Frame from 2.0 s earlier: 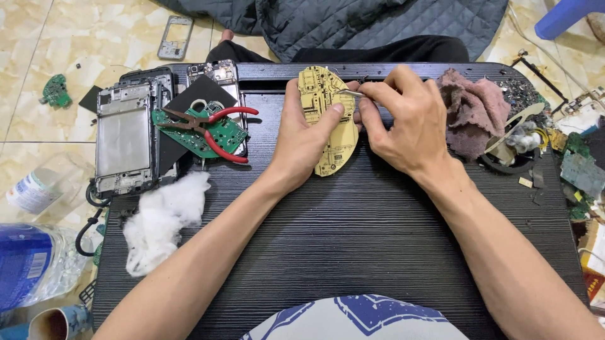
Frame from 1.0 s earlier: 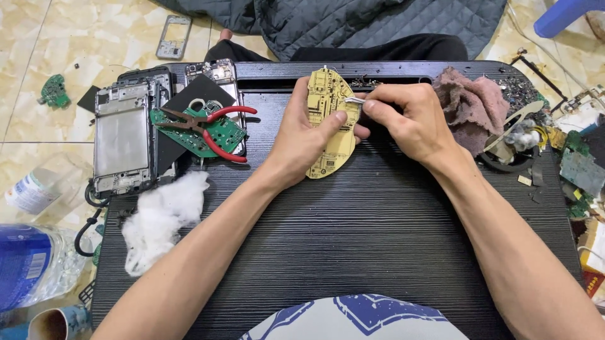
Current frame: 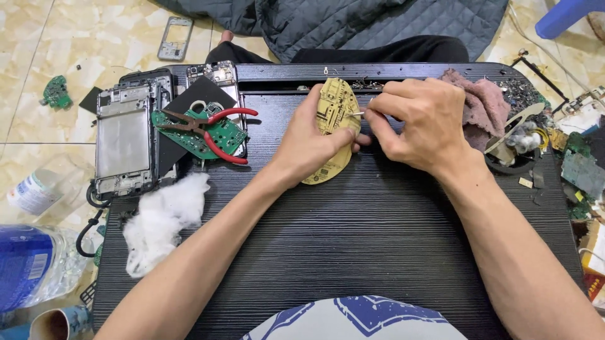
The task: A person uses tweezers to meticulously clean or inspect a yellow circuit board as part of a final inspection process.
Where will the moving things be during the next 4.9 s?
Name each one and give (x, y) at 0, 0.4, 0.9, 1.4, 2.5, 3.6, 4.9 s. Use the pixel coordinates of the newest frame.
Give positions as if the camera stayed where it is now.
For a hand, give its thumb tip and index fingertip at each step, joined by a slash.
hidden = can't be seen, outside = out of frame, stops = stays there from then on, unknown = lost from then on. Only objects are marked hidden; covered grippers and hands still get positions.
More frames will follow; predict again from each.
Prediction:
yellow circuit board: (334, 130) (332, 129) (328, 120) (324, 117) (321, 121) (325, 119) (326, 118)
metal tweezers: (357, 113) (360, 115) (364, 95) (346, 94) (342, 104) (348, 97) (353, 93)
left hand: (348, 134)/(346, 92) (354, 132)/(350, 96) (348, 116)/(332, 80) (340, 111)/(323, 76) (339, 111)/(322, 79) (345, 108)/(327, 79) (342, 112)/(327, 85)
right hand: (366, 106)/(375, 117) (368, 110)/(374, 125) (374, 94)/(373, 109) (355, 94)/(353, 102) (349, 104)/(351, 110) (353, 98)/(355, 107) (358, 95)/(355, 91)

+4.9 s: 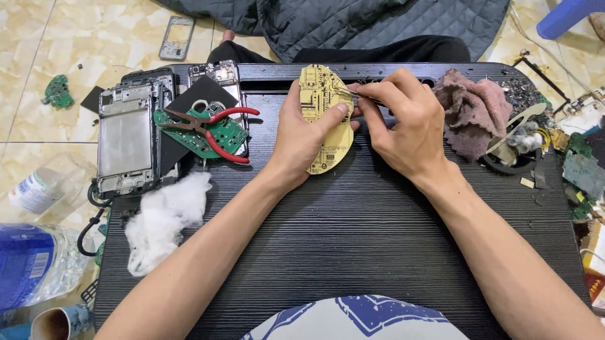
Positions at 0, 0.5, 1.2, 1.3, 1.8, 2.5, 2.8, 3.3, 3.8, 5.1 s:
yellow circuit board: (326, 118) (324, 116) (325, 115) (324, 115) (327, 117) (328, 116) (323, 115) (319, 107) (318, 108) (313, 105)
metal tweezers: (354, 93) (372, 86) (365, 91) (364, 92) (358, 93) (361, 88) (375, 74) (353, 98) (348, 111) (340, 106)
left hand: (343, 111)/(327, 85) (342, 104)/(329, 79) (342, 106)/(329, 79) (343, 107)/(329, 75) (344, 109)/(332, 76) (337, 99)/(339, 81) (318, 90)/(331, 73) (307, 81)/(317, 68) (300, 81)/(317, 70) (301, 82)/(312, 66)
right hand: (358, 95)/(355, 91) (376, 89)/(375, 81) (369, 94)/(368, 86) (370, 96)/(368, 88) (365, 96)/(363, 89) (368, 93)/(363, 83) (381, 82)/(381, 76) (355, 111)/(354, 93) (357, 117)/(348, 101) (365, 111)/(349, 104)

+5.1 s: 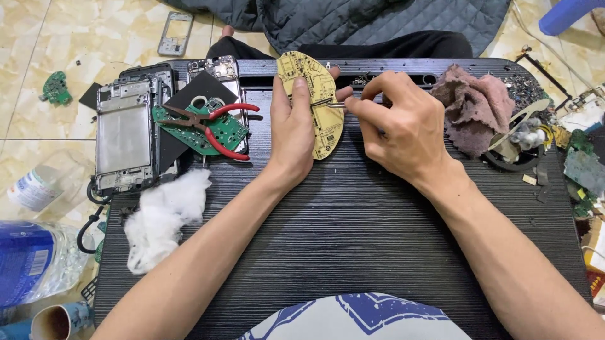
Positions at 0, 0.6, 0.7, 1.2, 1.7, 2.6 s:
yellow circuit board: (313, 104) (307, 102) (306, 101) (305, 103) (298, 105) (297, 102)
metal tweezers: (339, 105) (331, 102) (331, 101) (332, 102) (322, 103) (330, 102)
left hand: (300, 80)/(311, 65) (294, 82)/(297, 66) (293, 83)/(298, 67) (293, 83)/(296, 69) (283, 87)/(286, 70) (286, 84)/(283, 65)
right hand: (364, 110)/(348, 103) (348, 109)/(339, 104) (350, 112)/(340, 102) (344, 108)/(344, 113) (341, 122)/(327, 107) (345, 114)/(341, 110)

